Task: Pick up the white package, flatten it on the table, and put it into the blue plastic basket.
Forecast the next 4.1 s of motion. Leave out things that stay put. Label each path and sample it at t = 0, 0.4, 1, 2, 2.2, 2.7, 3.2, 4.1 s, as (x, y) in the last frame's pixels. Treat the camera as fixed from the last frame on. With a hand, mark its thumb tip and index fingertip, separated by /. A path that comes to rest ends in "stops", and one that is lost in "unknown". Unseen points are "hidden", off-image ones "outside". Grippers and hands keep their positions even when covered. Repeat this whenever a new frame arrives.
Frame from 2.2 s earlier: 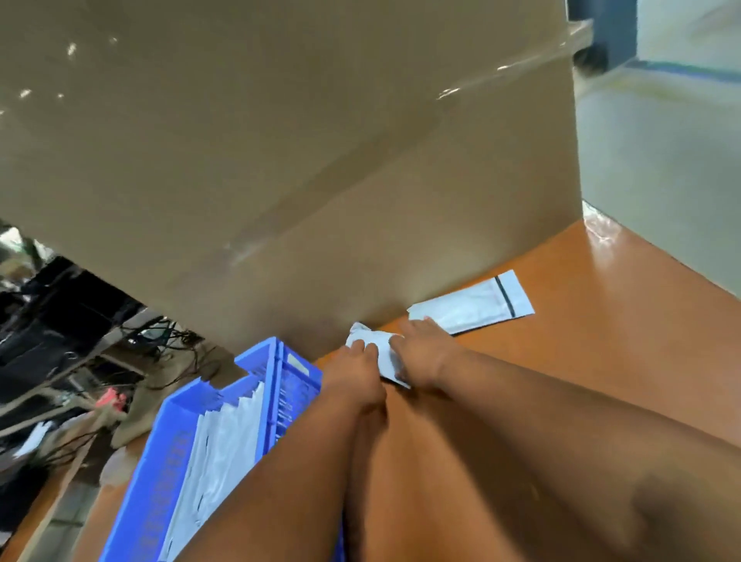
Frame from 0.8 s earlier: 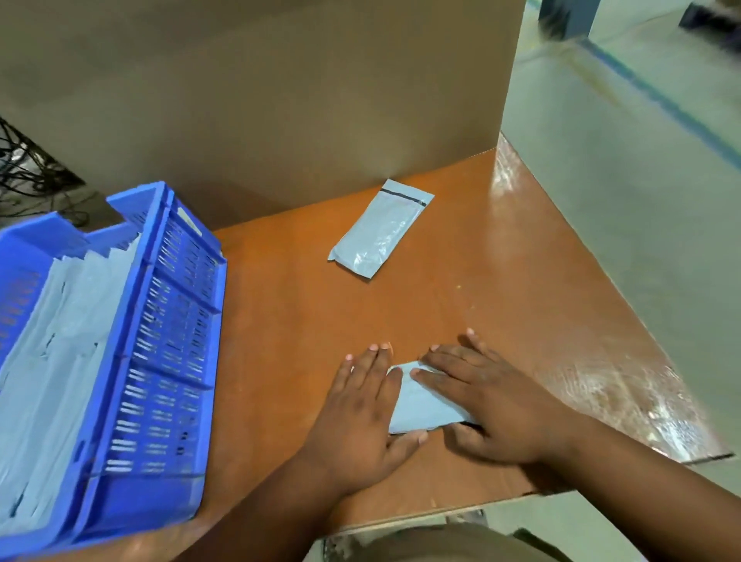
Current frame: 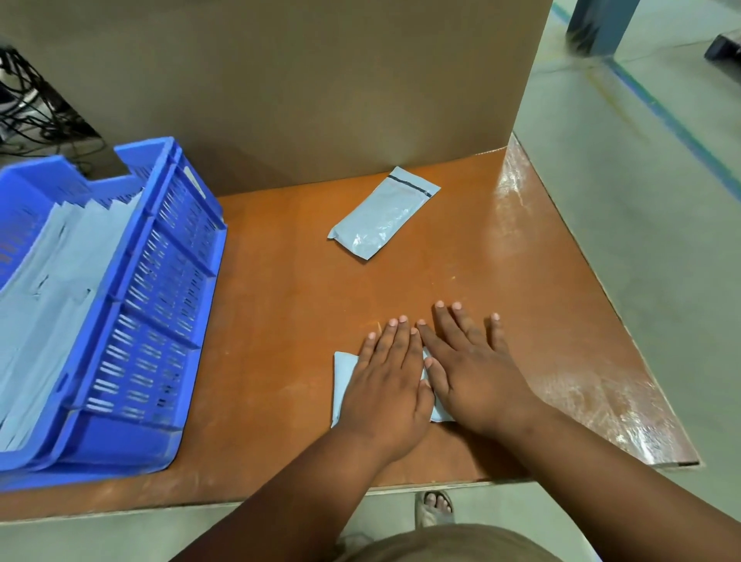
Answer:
white plastic package: (411, 386) (414, 386) (390, 390) (385, 370) (392, 372) (392, 370) (361, 351) outside
left hand: (423, 375)/(417, 329) (408, 374)/(399, 323) (368, 385)/(359, 337) (361, 414)/(346, 363) (393, 407)/(383, 349) (405, 399)/(388, 341) (349, 367)/(336, 350) outside
right hand: (429, 354)/(423, 316) (423, 353)/(422, 316) (379, 381)/(374, 341) (386, 406)/(369, 367) (402, 404)/(393, 345) (414, 384)/(401, 338) (386, 338)/(380, 326) (6, 264)/outside

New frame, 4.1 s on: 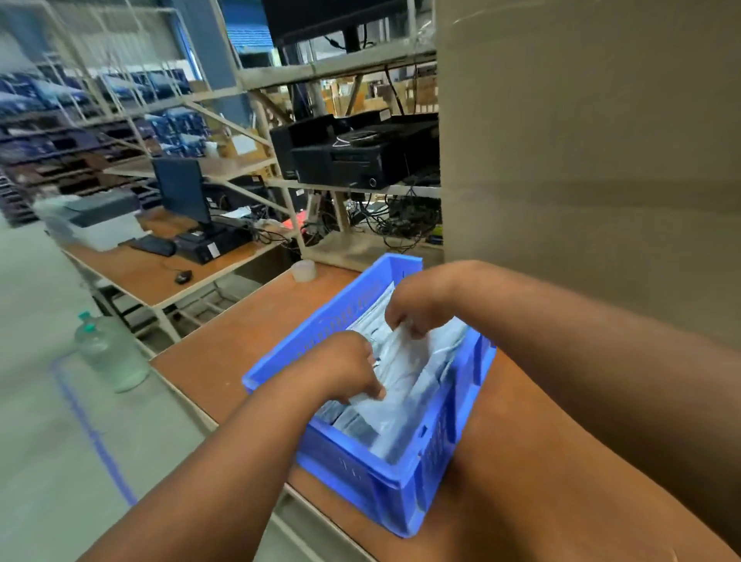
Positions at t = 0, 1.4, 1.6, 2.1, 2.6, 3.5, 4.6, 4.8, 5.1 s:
white plastic package: (394, 371) (416, 402) hidden hidden hidden hidden hidden hidden hidden
white plastic package with black stripe: (705, 419) (705, 419) (705, 419) (698, 421) (713, 432) outside outside outside outside
left hand: (379, 395)/(362, 372) (410, 415)/(394, 391) (458, 346)/(446, 334) (705, 447)/(677, 427) (658, 458)/(673, 447) outside/(576, 524) outside/(621, 526) outside/(647, 554) outside/(640, 555)
right hand: (415, 332)/(395, 327) (421, 389)/(411, 371) (463, 345)/(459, 330) (717, 418)/(701, 397) outside/(725, 452) outside/(628, 531) outside/(632, 524) outside/(661, 555) outside/(659, 560)

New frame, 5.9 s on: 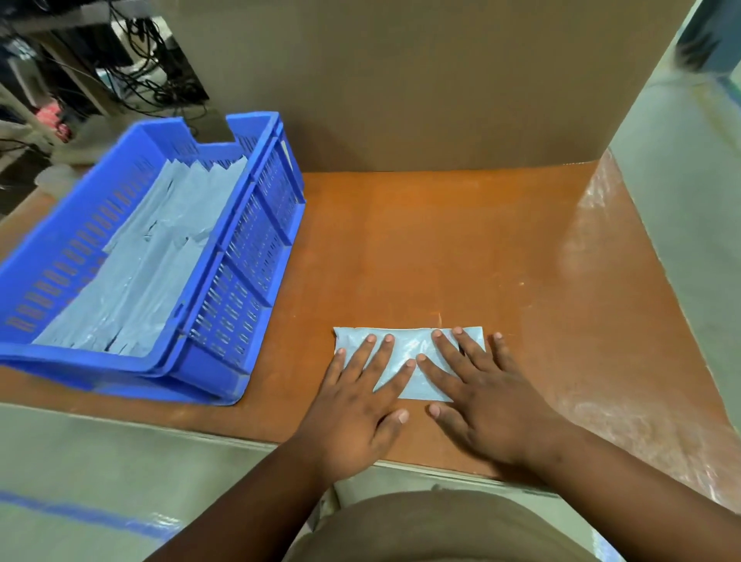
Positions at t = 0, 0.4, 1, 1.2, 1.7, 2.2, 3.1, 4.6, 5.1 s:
white plastic package with black stripe: (410, 363) (406, 363) (397, 362) (394, 361) (400, 362) (402, 370) (101, 240) hidden hidden
blue plastic basket: (162, 255) (162, 255) (162, 255) (162, 255) (162, 255) (162, 255) (162, 255) (179, 254) (177, 281)
left hand: (402, 411)/(408, 360) (370, 397)/(362, 343) (365, 371)/(358, 326) (342, 365)/(332, 324) (358, 370)/(343, 322) (383, 374)/(376, 339) (98, 264)/(54, 250) (100, 328)/(87, 371) (82, 377)/(82, 416)
right hand: (432, 401)/(425, 351) (379, 403)/(374, 353) (406, 370)/(414, 325) (435, 360)/(446, 315) (442, 360)/(447, 316) (411, 368)/(407, 326) (100, 172)/(90, 164) (149, 327)/(176, 337) (150, 363)/(174, 376)

